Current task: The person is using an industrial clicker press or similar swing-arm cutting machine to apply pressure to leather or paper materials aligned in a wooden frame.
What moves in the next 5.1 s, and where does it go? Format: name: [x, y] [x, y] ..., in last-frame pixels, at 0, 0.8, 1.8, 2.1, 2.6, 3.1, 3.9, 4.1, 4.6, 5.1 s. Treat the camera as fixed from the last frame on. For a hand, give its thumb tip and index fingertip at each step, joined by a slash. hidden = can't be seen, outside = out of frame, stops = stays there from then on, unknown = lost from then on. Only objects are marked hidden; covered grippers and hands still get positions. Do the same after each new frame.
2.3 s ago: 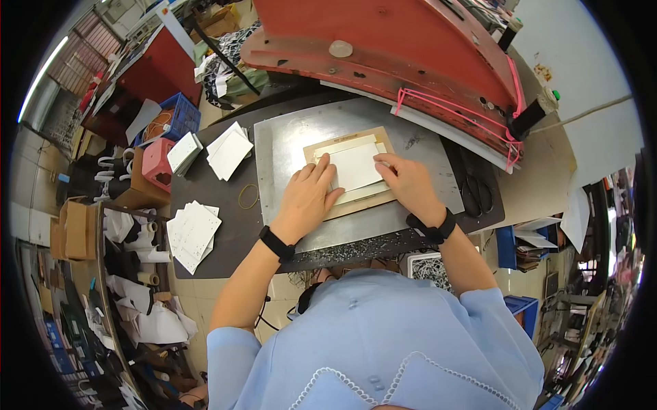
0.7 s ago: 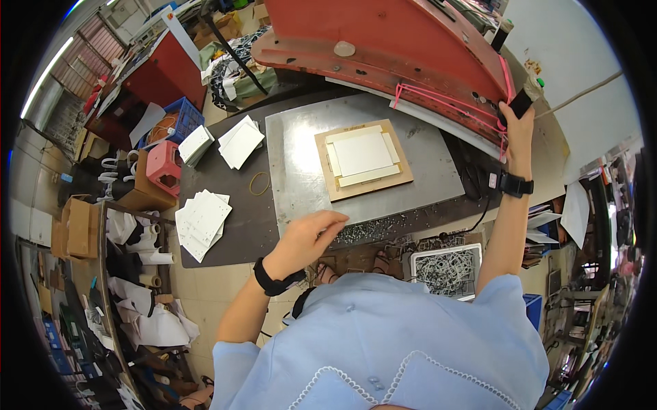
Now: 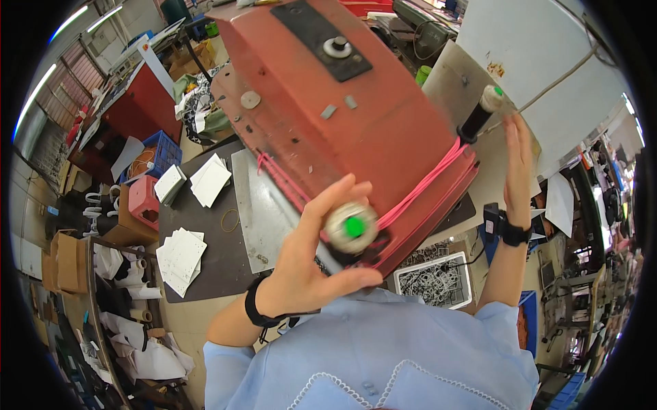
red press swing arm: [354, 133] [308, 154] [356, 124] [371, 101] [361, 72] stops
white card: [299, 191] [299, 191] [299, 191] [326, 182] [321, 177] [200, 177] [198, 272] stops
white card: hidden hidden hidden hidden hidden [211, 177] [208, 175] [203, 174] [312, 205] [327, 183]
thin white trim scrap: hidden hidden hidden hidden hidden [336, 199] [443, 229] hidden hidden hidden
left hand: [379, 277]/[346, 176] [194, 269]/[224, 256] [351, 255]/[351, 212] [323, 201]/[315, 185] [314, 201]/[319, 184] [195, 205]/[191, 188] [212, 194]/[209, 187] [203, 190]/[201, 181] [292, 232]/[303, 213] [296, 220]/[293, 203]
right hand: [511, 127]/[509, 112] [469, 144]/[448, 151] [495, 122]/[478, 105] [503, 135]/[469, 120] [360, 199]/[357, 190] [337, 201]/[339, 198] [458, 231]/[454, 230] [477, 250]/[478, 249] [433, 213]/[424, 216] [352, 175]/[351, 177]

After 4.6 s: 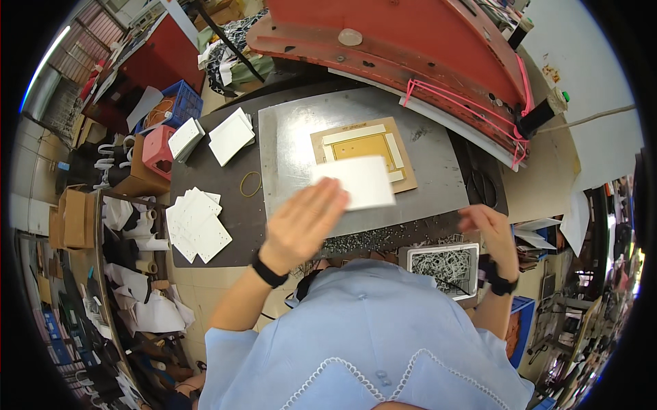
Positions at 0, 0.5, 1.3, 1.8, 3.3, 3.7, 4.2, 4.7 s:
red press swing arm: [416, 39] [416, 39] [416, 39] [416, 39] [416, 39] [426, 39] [418, 81] [371, 108]
white card: [354, 183] [367, 155] [362, 171] [364, 156] [363, 162] stops
left hand: [326, 210]/[343, 191] [328, 193]/[328, 174] [342, 181]/[340, 177] [338, 183]/[334, 165] [270, 183]/[259, 160] [329, 231]/[336, 222] [382, 266]/[395, 240] [194, 273]/[272, 237]
right hand: [474, 211]/[462, 211] [396, 152]/[393, 153] [390, 167]/[388, 171] [391, 152]/[392, 157] [533, 118]/[561, 119] [530, 101]/[540, 96] [516, 205]/[525, 168] [564, 156]/[543, 118]

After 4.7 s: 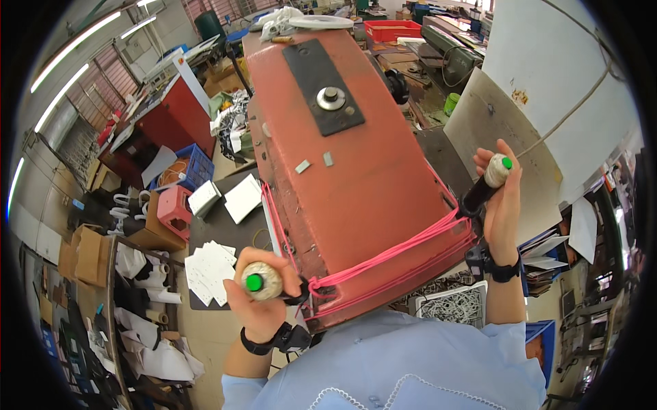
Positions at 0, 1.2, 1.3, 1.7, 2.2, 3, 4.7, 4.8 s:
red press swing arm: [354, 169] [363, 166] [372, 153] [402, 144] [395, 102] stops
white card: [351, 214] [351, 214] [351, 214] [351, 214] [357, 205] [220, 262] stops
white card: hidden hidden hidden hidden hidden [246, 197] [299, 212] [353, 248]
left hand: [220, 281]/[278, 264] [294, 312]/[320, 252] [366, 313]/[361, 222] [352, 250]/[351, 233] [352, 224]/[356, 211] [244, 251]/[232, 235] [289, 233]/[294, 224] [342, 272]/[348, 259]
right hand: [519, 167]/[498, 142] [521, 140]/[494, 130] [532, 128]/[519, 119] [515, 194]/[466, 179] [410, 221]/[410, 206] [356, 199]/[359, 194] [381, 255]/[372, 254] [372, 243]/[366, 247]

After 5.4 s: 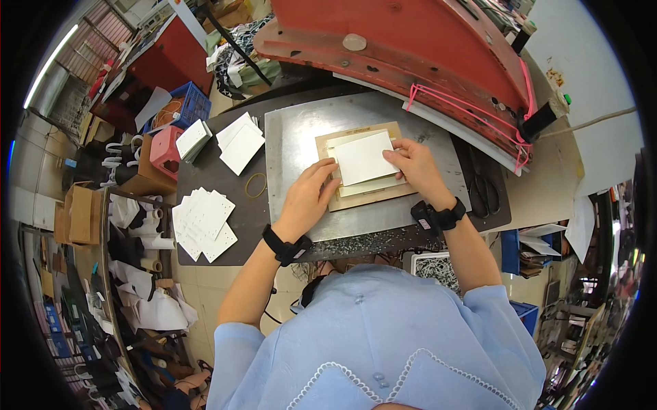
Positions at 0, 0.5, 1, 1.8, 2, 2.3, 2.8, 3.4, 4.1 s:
red press swing arm: [421, 43] [421, 43] [421, 43] [421, 43] [426, 45] [425, 44] [417, 88] [370, 113] [361, 125]
left hand: [338, 183]/[335, 167] [348, 184]/[343, 157] [346, 181]/[342, 156] [290, 183]/[285, 161] [304, 202]/[307, 190] [337, 237]/[346, 229] [392, 258]/[404, 214] [215, 251]/[267, 203] [196, 271]/[254, 244]
right hand: [385, 153]/[386, 152] [391, 159]/[394, 147] [392, 164]/[389, 158] [519, 125]/[539, 119] [529, 108]/[541, 103] [524, 117]/[541, 108] [538, 193]/[542, 162] [565, 128]/[538, 105] [557, 146]/[522, 124]

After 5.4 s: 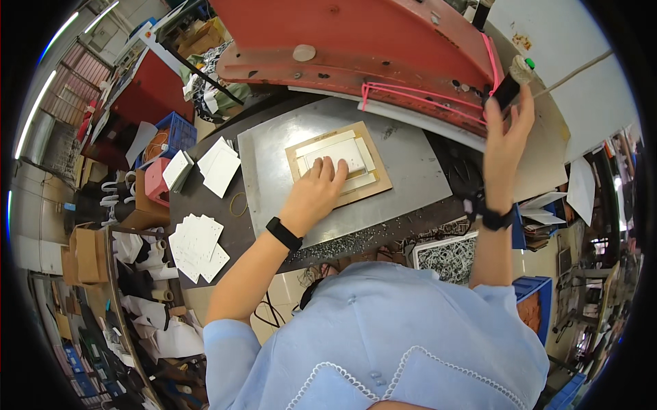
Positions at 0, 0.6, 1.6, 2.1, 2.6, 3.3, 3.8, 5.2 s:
red press swing arm: [380, 46] [368, 38] [368, 38] [368, 38] [368, 38] [368, 38] [368, 38] [371, 78]
white card: [335, 160] [190, 182] [202, 234] stops
white card: [220, 167] [220, 167] [226, 148] [347, 176] [337, 161] [336, 163] [336, 164] [311, 180]
left hand: [336, 180]/[338, 163] [192, 211]/[183, 198] [220, 176]/[217, 158] [322, 222]/[320, 199] [313, 191]/[312, 176] [319, 184]/[315, 163] [320, 182]/[315, 158] [348, 248]/[354, 224]
right hand: [493, 100]/[523, 85] [350, 183]/[350, 178] [494, 229]/[494, 224] [371, 174]/[370, 174] [361, 155]/[362, 155] [362, 160]/[365, 146] [361, 164]/[358, 158] [478, 192]/[499, 142]

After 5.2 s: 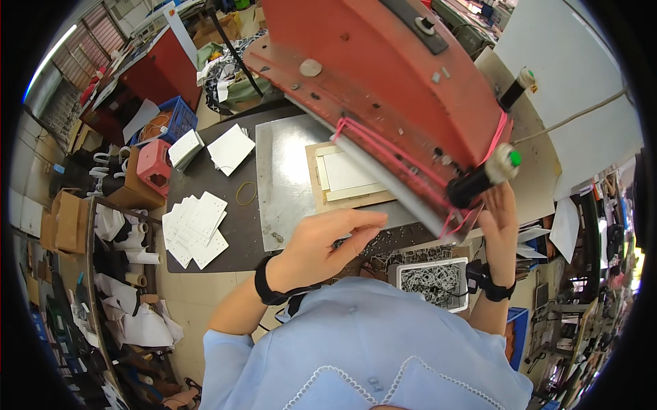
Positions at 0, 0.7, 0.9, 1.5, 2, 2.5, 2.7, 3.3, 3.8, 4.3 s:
red press swing arm: [408, 94] [351, 120] [343, 120] [341, 127] [380, 109] [414, 85] [412, 71] [406, 61] stops
white card: [346, 171] hidden hidden hidden hidden [359, 166] [353, 166] [282, 128] [201, 219] [201, 219]
thin white trim scrap: hidden hidden hidden hidden hidden hidden hidden [360, 183] [345, 147] [488, 251]
left hand: [371, 239]/[381, 216] [207, 230]/[238, 179] [206, 230]/[233, 186] [180, 254]/[253, 225] [419, 268]/[416, 184] [355, 182]/[349, 167] [353, 185]/[350, 172] [272, 153]/[270, 133] [233, 187]/[224, 171] [225, 154]/[224, 144]
right hand: [482, 204]/[503, 166] [527, 126]/[502, 104] [522, 139]/[499, 126] [528, 141]/[496, 119] [552, 128]/[548, 116] [534, 138]/[510, 119] [512, 135]/[521, 122] [364, 191]/[363, 185] [364, 156]/[361, 153] [499, 257]/[499, 257]

